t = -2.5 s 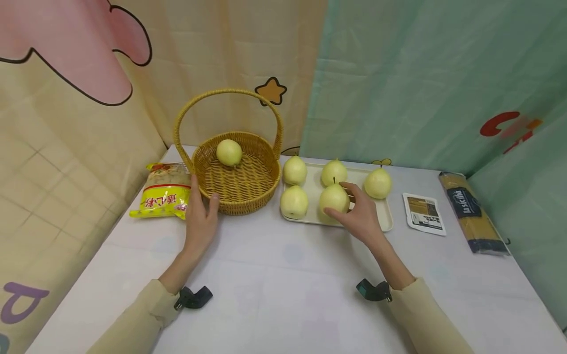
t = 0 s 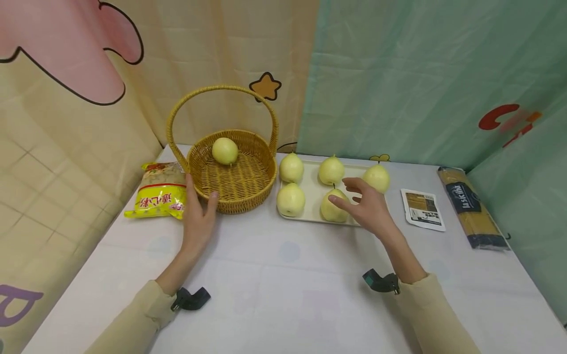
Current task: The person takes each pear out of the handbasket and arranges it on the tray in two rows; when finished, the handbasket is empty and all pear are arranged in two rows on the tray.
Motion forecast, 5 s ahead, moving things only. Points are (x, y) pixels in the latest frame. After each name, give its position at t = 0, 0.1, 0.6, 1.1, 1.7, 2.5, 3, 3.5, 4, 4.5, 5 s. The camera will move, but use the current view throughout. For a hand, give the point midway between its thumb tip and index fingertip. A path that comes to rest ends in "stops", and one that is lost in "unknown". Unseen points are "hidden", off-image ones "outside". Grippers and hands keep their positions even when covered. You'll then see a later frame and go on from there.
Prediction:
right hand: (336, 190) (334, 190) (322, 184) (278, 168) (237, 151) (221, 141) (220, 139) (216, 144) (216, 151) (214, 152) (222, 151)

